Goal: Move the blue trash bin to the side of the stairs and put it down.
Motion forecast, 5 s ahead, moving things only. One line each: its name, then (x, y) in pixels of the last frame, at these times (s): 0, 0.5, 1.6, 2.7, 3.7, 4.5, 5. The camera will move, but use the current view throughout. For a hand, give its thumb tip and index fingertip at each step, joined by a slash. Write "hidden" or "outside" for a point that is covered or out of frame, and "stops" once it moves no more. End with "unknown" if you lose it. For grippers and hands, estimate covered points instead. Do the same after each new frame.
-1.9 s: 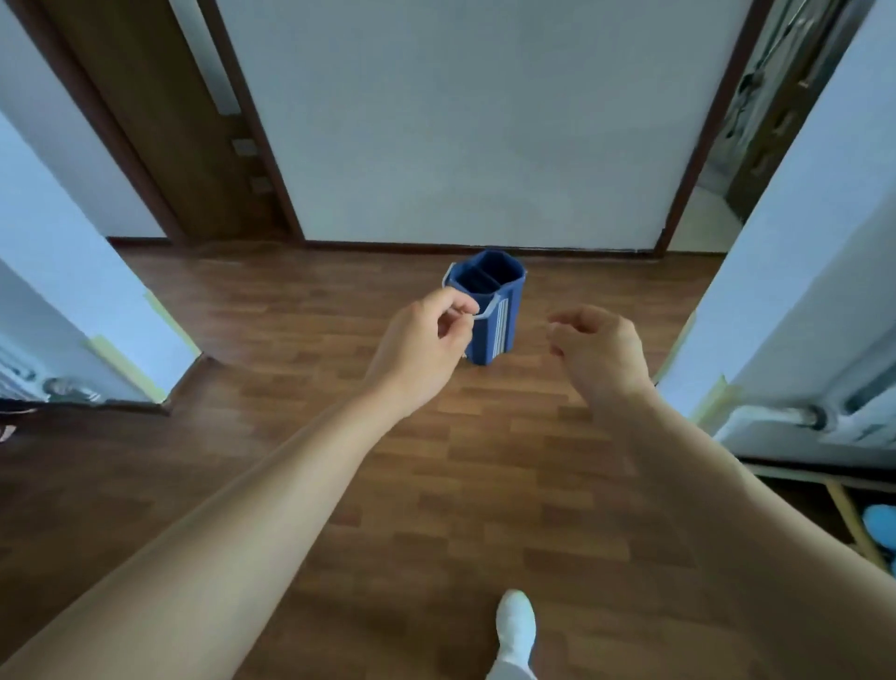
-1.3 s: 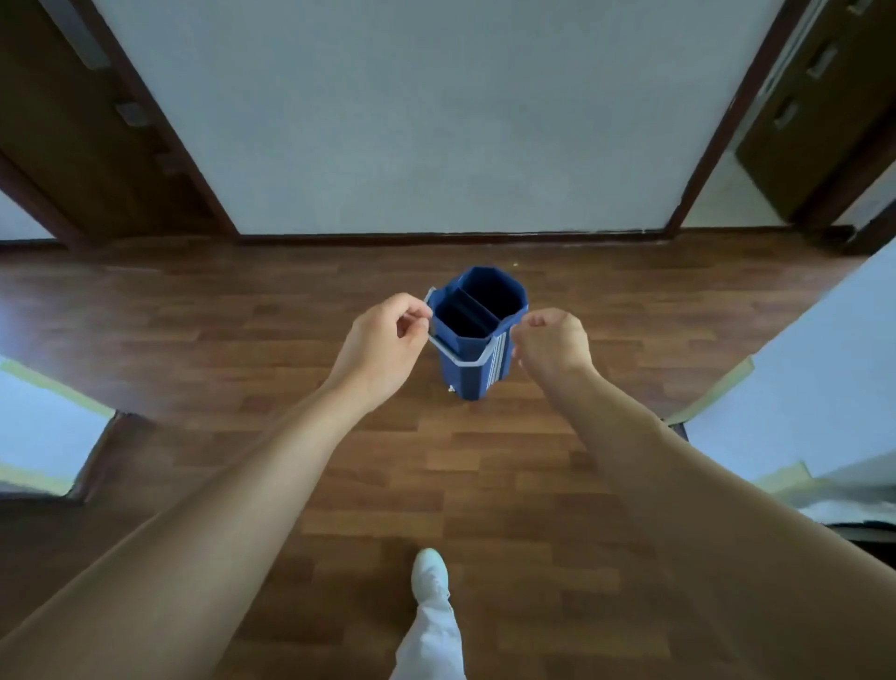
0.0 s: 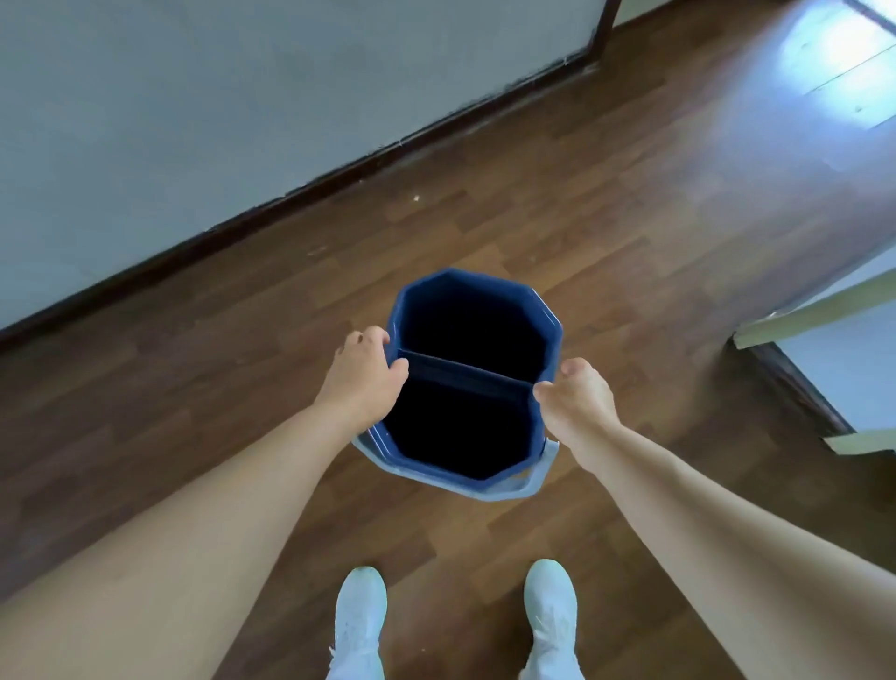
blue two-compartment trash bin: (465, 379) (469, 381) (825, 417) hidden hidden hidden hidden
left hand: (401, 352)/(387, 333) (407, 329)/(381, 331) unknown

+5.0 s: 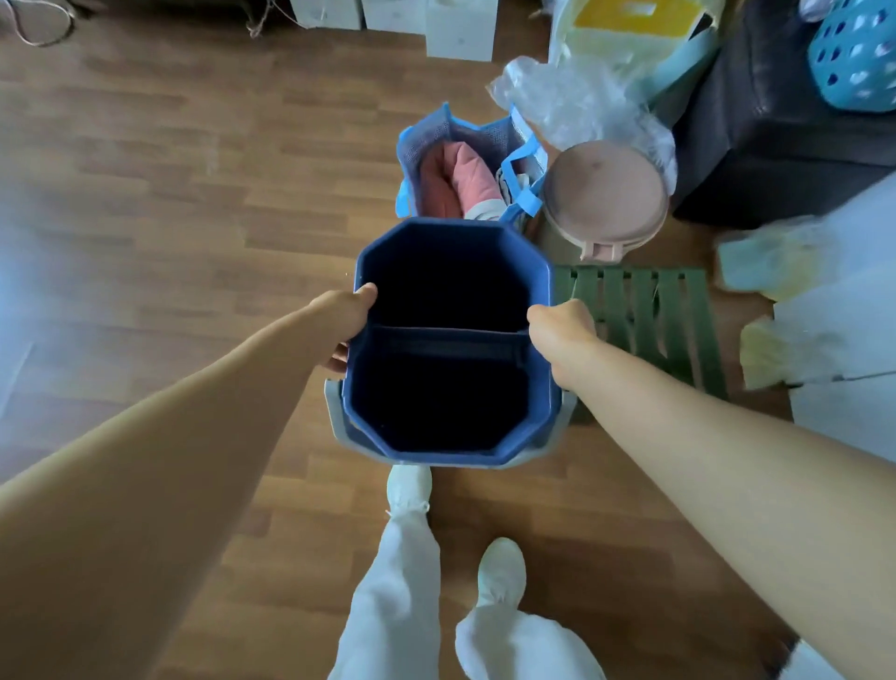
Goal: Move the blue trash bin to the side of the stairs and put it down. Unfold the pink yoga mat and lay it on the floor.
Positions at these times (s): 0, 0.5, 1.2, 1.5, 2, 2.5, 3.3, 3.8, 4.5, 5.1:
blue two-compartment trash bin: (451, 344) (458, 329) (463, 329) (463, 329) (463, 329) hidden hidden hidden hidden hidden
left hand: (374, 285)/(372, 330) (403, 266)/(395, 299) (383, 172)/(383, 191) outside unknown
right hand: (540, 315)/(544, 318) (523, 294)/(533, 301) (479, 193)/(459, 204) outside/(379, 2) unknown

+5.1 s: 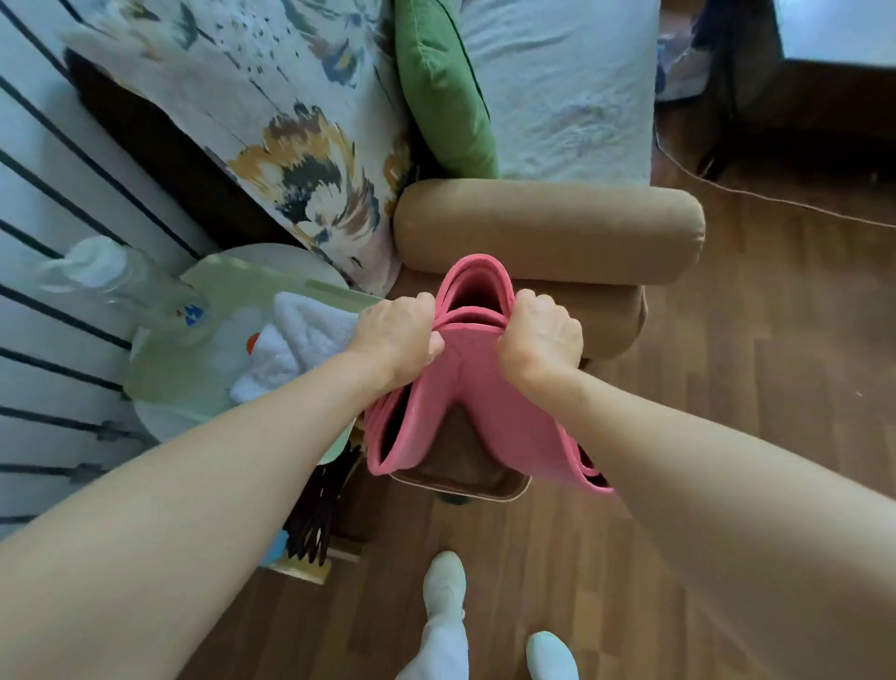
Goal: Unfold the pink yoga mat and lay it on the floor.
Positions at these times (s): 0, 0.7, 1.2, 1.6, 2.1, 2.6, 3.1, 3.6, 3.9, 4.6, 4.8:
pink yoga mat: (473, 376) (376, 491) outside outside hidden hidden hidden hidden outside outside outside

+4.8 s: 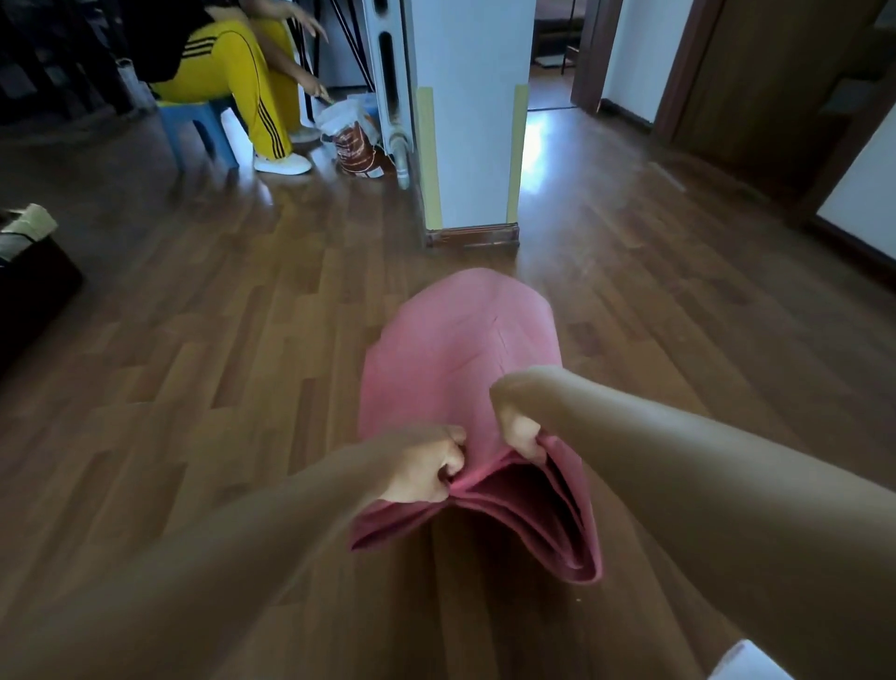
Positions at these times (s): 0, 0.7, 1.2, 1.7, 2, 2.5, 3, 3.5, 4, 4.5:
pink yoga mat: (469, 414) (479, 458) (480, 459) (488, 458) (491, 458) (496, 458) (567, 448) (625, 461) (612, 464) (612, 464)
left hand: (446, 483)/(439, 481) (439, 454)/(419, 424) (440, 455)/(393, 449) (424, 482)/(388, 484) (416, 488)/(363, 495) (379, 442)/(361, 468) (513, 425)/(524, 416) (535, 446)/(535, 435) (510, 464)/(514, 429) (517, 541)/(540, 494)
right hand: (536, 440)/(547, 439) (452, 463)/(463, 424) (459, 491)/(468, 436) (457, 513)/(456, 454) (448, 511)/(450, 452) (412, 478)/(422, 432) (523, 439)/(521, 391) (673, 425)/(660, 392) (555, 471)/(540, 426) (552, 549)/(563, 503)

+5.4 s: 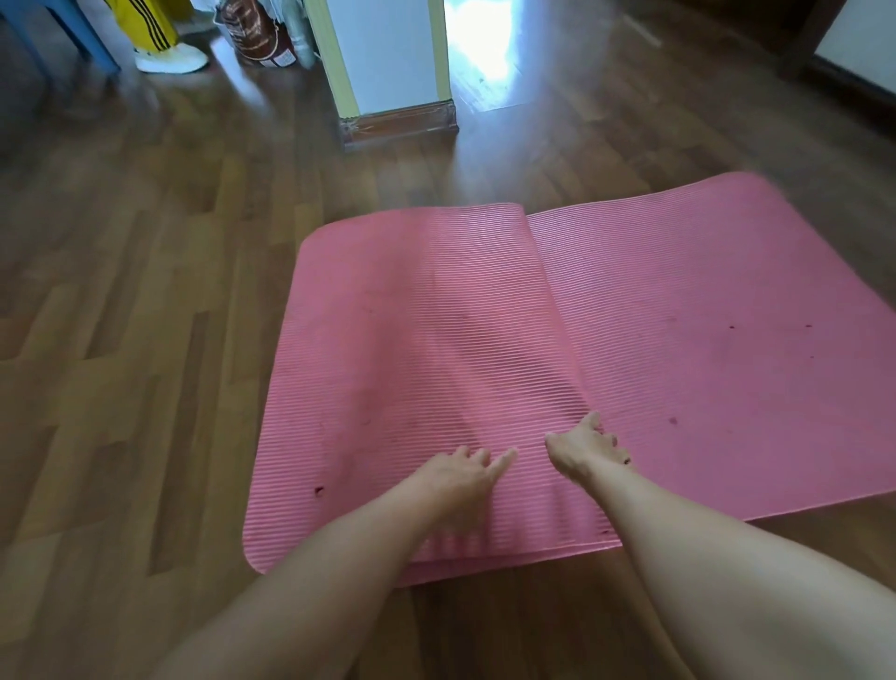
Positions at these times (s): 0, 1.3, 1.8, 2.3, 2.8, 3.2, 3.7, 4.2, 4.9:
pink yoga mat: (553, 372) (369, 383) (170, 430) (195, 468) (251, 474) (287, 455) (288, 450) (221, 459) (199, 471)
left hand: (473, 507)/(516, 440) (108, 304)/(89, 292) outside (62, 452)/(69, 431) (207, 479)/(226, 424) (255, 503)/(284, 466) (264, 492)/(278, 476) (43, 524)/(71, 456) outside
right hand: (560, 436)/(604, 411) (189, 316)/(188, 301) outside (50, 386)/(92, 387) (188, 410)/(207, 404) (270, 469)/(283, 441) (299, 498)/(308, 473) (223, 496)/(230, 462) (54, 544)/(59, 495)

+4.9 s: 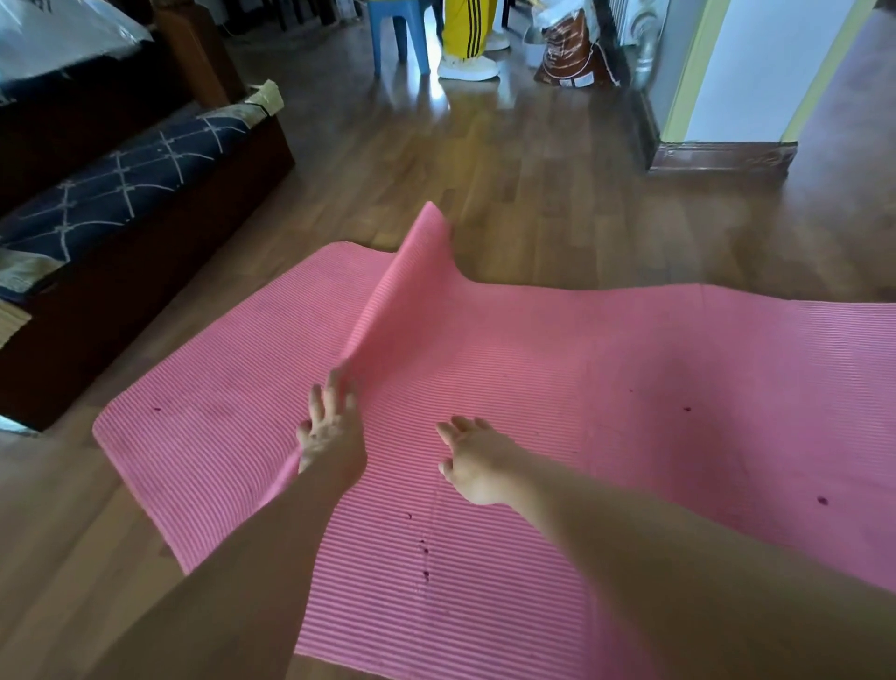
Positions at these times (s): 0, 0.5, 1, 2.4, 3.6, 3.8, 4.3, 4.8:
pink yoga mat: (567, 442) (553, 446) (516, 437) (607, 450) stops
left hand: (331, 437)/(350, 371) (356, 437)/(344, 404) (353, 451)/(366, 392) (455, 449)/(442, 406) (701, 536)/(687, 441) (734, 507)/(721, 421) (720, 473)/(689, 421) (698, 459)/(683, 403)
right hand: (445, 456)/(440, 413) (430, 462)/(430, 422) (407, 476)/(410, 439) (494, 460)/(492, 400) (825, 561)/(827, 493) (851, 533)/(852, 475) (788, 503)/(787, 451) (756, 475)/(754, 431)

